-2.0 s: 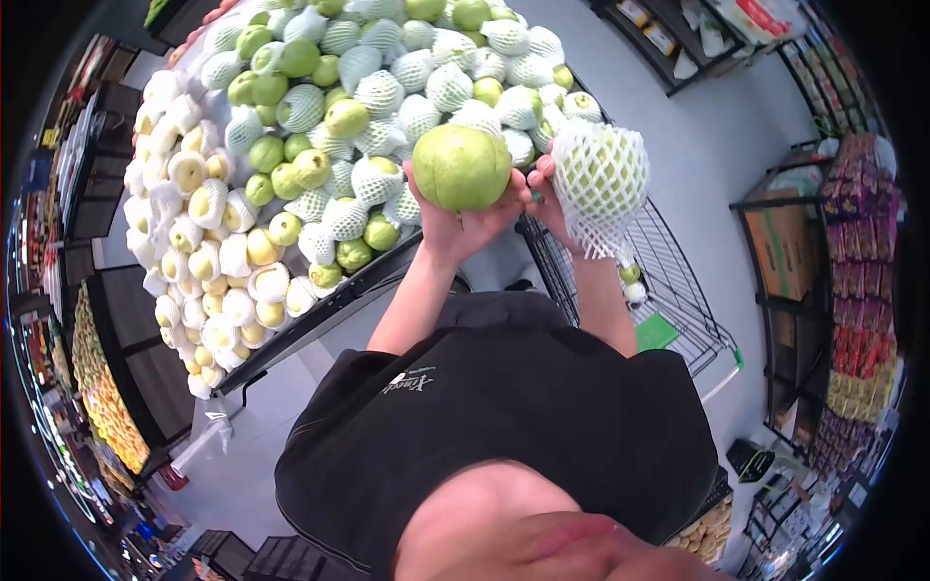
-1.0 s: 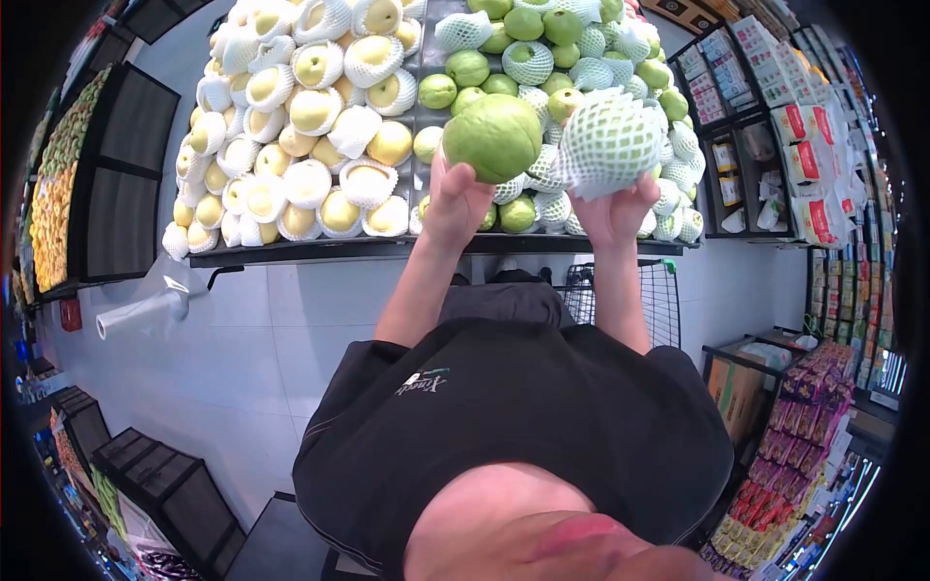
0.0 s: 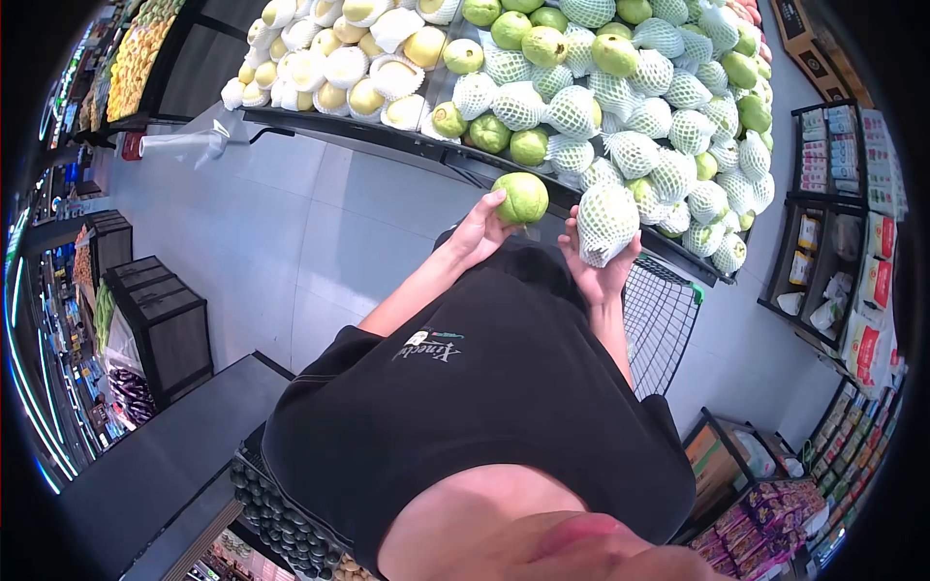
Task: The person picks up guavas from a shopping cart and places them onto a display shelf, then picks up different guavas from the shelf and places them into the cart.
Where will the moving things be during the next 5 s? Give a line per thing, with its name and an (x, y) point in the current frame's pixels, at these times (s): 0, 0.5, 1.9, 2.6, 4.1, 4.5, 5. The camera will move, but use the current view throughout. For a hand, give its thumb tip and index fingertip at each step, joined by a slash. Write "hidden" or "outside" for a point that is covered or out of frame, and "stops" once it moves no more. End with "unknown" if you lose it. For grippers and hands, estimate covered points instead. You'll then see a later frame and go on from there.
bare green guava: (519, 199) (510, 133) outside stops
guava in white foam net: (607, 221) (624, 162) outside hidden hidden hidden hidden
guava in white foam net: hidden hidden hidden hidden (622, 354) (643, 354) (720, 361)
bare yellow-green guava: hidden hidden hidden hidden (624, 370) (634, 376) (705, 417)
left hand: (500, 190)/(522, 187) (497, 123)/(504, 111) (449, 33)/outside (495, 79)/(513, 66) (620, 347)/(630, 357) (635, 360)/(643, 343) (725, 340)/(719, 367)
right hand: (642, 233)/(592, 199) (665, 175)/(608, 137) outside (665, 23)/(670, 18) (607, 361)/(621, 373) (621, 365)/(625, 377) (690, 399)/(696, 381)

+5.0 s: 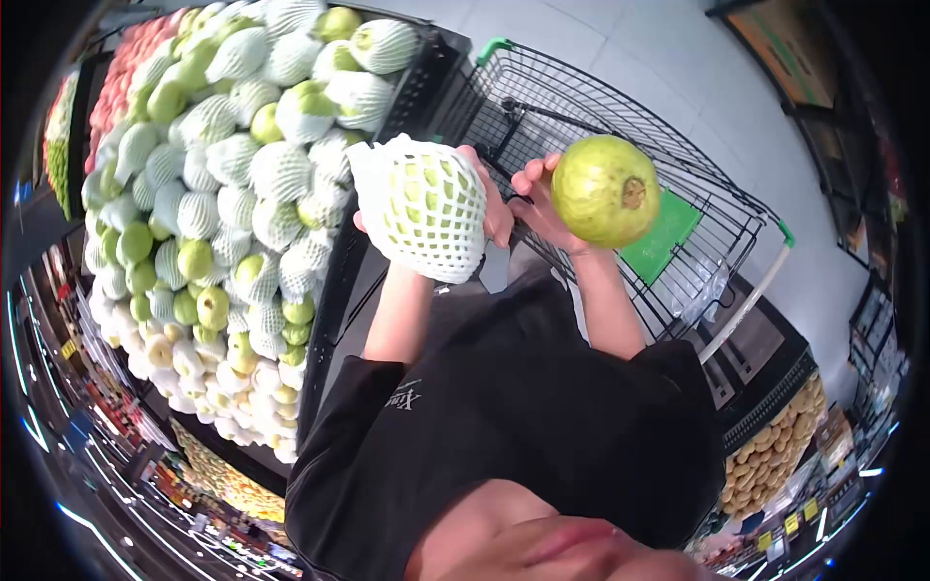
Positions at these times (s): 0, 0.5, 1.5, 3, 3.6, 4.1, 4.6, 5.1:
guava in white foam net: (423, 206) (235, 436) (257, 416) (117, 234) (135, 214) stops
bare yellow-green guava: (604, 190) (229, 402) (246, 390) (172, 147) stops
left hand: (378, 200)/(464, 175) (218, 444)/(218, 454) (256, 453)/(245, 403) (145, 231)/(118, 236) (331, 326)/(347, 338) (425, 281)/(433, 294) (613, 216)/(612, 205) (634, 182)/(649, 167)
right hand: (593, 169)/(549, 161) (259, 446)/(205, 403) (248, 429)/(237, 376) (180, 175)/(157, 122) (560, 186)/(561, 180) (597, 255)/(595, 250) (605, 211)/(619, 211) (589, 198)/(612, 197)

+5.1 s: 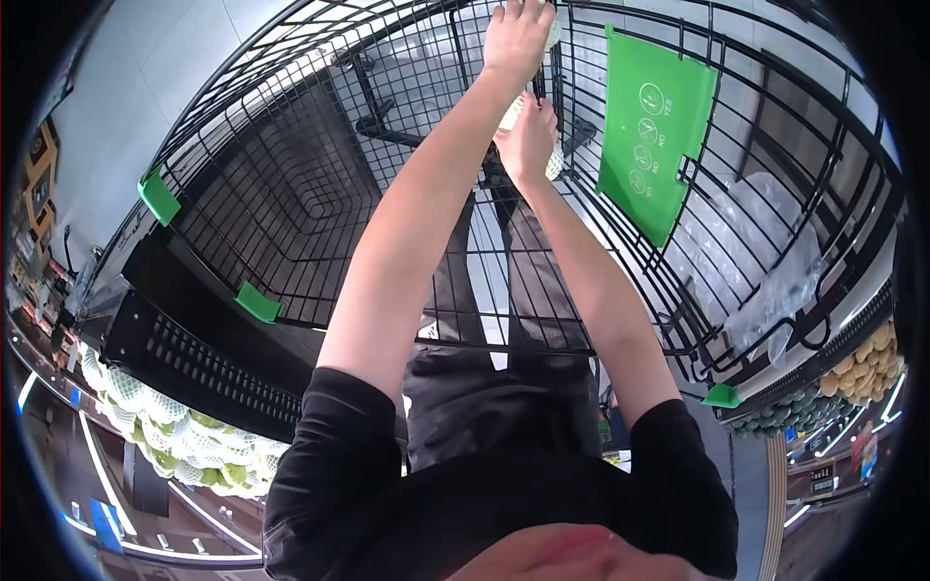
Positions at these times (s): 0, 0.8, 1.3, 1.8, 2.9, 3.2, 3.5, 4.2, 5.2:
guava in white foam net: (543, 29) (416, 129) outside outside (316, 533) (259, 503) (255, 483) stops
guava in white foam net: (516, 115) (539, 131) outside outside (269, 537) (223, 510) (215, 502) (232, 498) (239, 468)
left hand: (544, 49)/(550, 6) (386, 174)/(415, 113) outside outside (320, 540)/(319, 541) (260, 502)/(262, 512) (260, 483)/(256, 494) (277, 504)/(275, 509) (304, 505)/(295, 504)
right hand: (494, 126)/(527, 98) (543, 153)/(536, 132) unknown

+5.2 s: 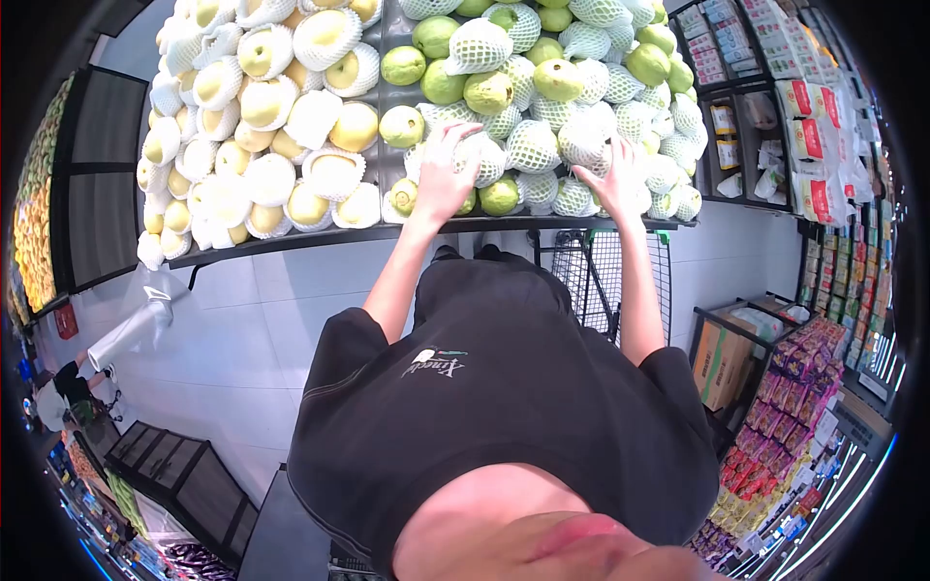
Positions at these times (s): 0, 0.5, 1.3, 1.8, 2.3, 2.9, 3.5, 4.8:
guava in white foam net: (553, 347) (553, 347) (553, 347) (553, 347) (553, 347) (563, 341) (698, 335) (679, 153)
left hand: (477, 156)/(476, 130) (466, 165)/(465, 144) (569, 182)/(573, 169) (585, 152)/(601, 135) (561, 330)/(571, 319) (468, 330)/(463, 317) (660, 337)/(675, 305) (588, 220)/(590, 202)
right hand: (576, 170)/(613, 132) (565, 159)/(601, 132) (609, 345)/(618, 347) (602, 361)/(606, 357) (554, 347)/(557, 352) (558, 335)/(561, 349) (683, 355)/(707, 323) (667, 164)/(698, 153)

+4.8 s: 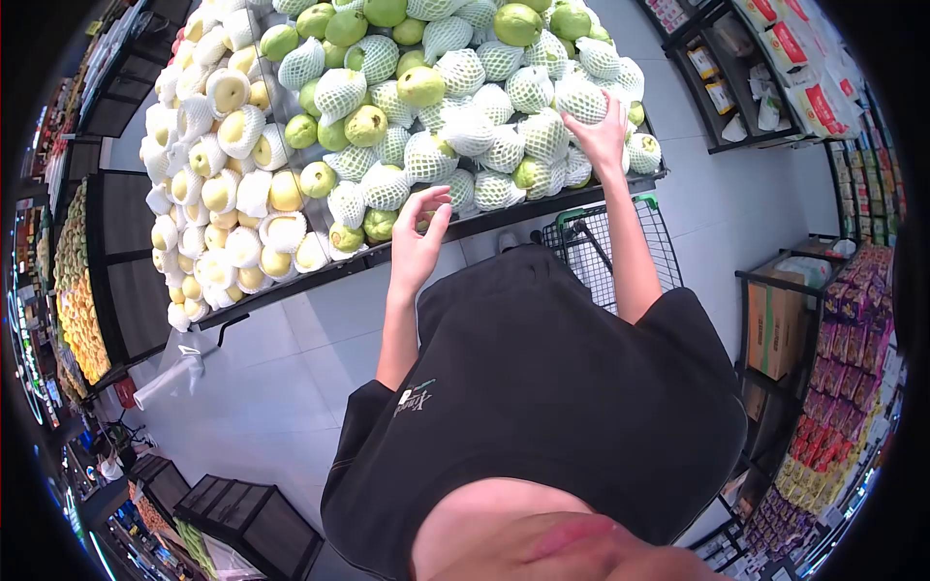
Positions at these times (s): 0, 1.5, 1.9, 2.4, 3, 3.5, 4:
guava in white foam net: (580, 99) (587, 93) (587, 93) (567, 63) (408, 38) stops
left hand: (448, 209)/(448, 191) (490, 282)/(487, 245) (456, 307)/(451, 305) (397, 385)/(403, 390) (390, 339)/(393, 337) (421, 368)/(422, 371) (407, 312)/(409, 318)
right hand: (566, 117)/(602, 89) (516, 257)/(474, 251) (595, 133)/(618, 115) (551, 81)/(583, 45) (402, 52)/(401, 18) (609, 206)/(611, 196) (634, 458)/(640, 473)

